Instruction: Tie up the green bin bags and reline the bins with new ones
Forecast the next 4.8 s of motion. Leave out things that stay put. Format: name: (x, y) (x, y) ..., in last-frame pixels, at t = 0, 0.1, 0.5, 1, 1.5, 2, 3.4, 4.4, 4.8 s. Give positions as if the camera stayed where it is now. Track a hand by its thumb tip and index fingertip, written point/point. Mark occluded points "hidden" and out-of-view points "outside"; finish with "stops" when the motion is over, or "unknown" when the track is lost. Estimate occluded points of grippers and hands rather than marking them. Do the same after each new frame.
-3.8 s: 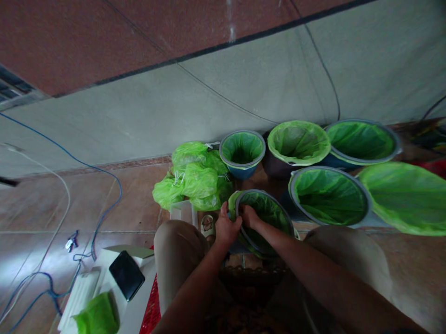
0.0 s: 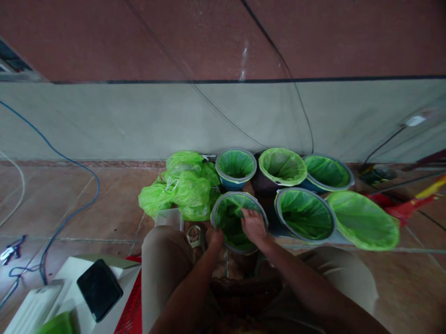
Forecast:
blue bin with grey rim and green liner: (238, 223) (240, 224) (253, 237) (268, 257) (254, 304) (255, 306) (254, 300) (252, 294) (252, 301)

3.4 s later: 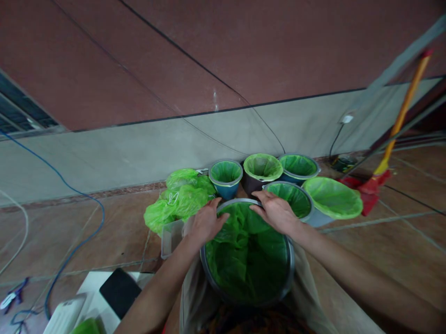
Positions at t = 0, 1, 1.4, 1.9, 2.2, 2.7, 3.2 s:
blue bin with grey rim and green liner: (247, 253) (246, 251) (246, 254) (248, 255) (247, 251) (245, 250) (246, 220)
left hand: (225, 212)/(221, 201) (234, 198)/(236, 199) (230, 196)/(226, 208) (208, 219)/(211, 226) (209, 221)/(211, 229) (208, 258)/(207, 254) (205, 224)/(201, 222)
right hand: (253, 205)/(252, 197) (246, 201)/(244, 200) (245, 202)/(245, 199) (266, 207)/(267, 217) (265, 208)/(266, 216) (284, 234)/(282, 236) (288, 220)/(288, 222)

